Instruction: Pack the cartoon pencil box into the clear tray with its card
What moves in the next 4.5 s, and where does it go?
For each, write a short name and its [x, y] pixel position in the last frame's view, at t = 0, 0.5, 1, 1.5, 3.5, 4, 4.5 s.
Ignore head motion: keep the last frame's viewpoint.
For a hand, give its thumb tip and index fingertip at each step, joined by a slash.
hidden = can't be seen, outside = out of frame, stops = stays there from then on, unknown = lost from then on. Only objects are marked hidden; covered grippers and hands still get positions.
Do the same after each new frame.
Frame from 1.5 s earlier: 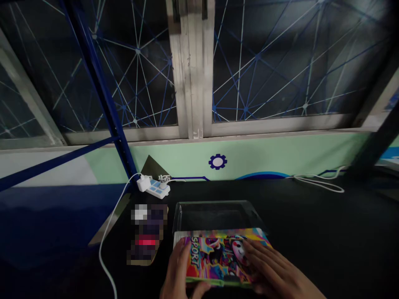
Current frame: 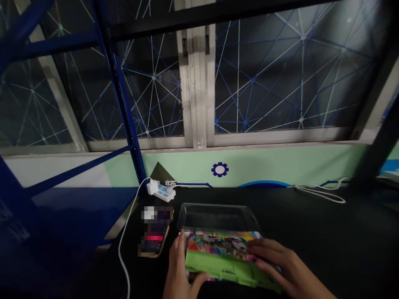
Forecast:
cartoon pencil box: [223, 257] [224, 256] [228, 265] [225, 224] hidden hidden [204, 224]
left hand: [195, 271]/[182, 233] [195, 275]/[195, 242] [187, 247]/[183, 238] [196, 239]/[187, 217] unknown
right hand: [254, 262]/[244, 253] [259, 262]/[248, 254] outside/[250, 240] [253, 246]/[241, 209] unknown

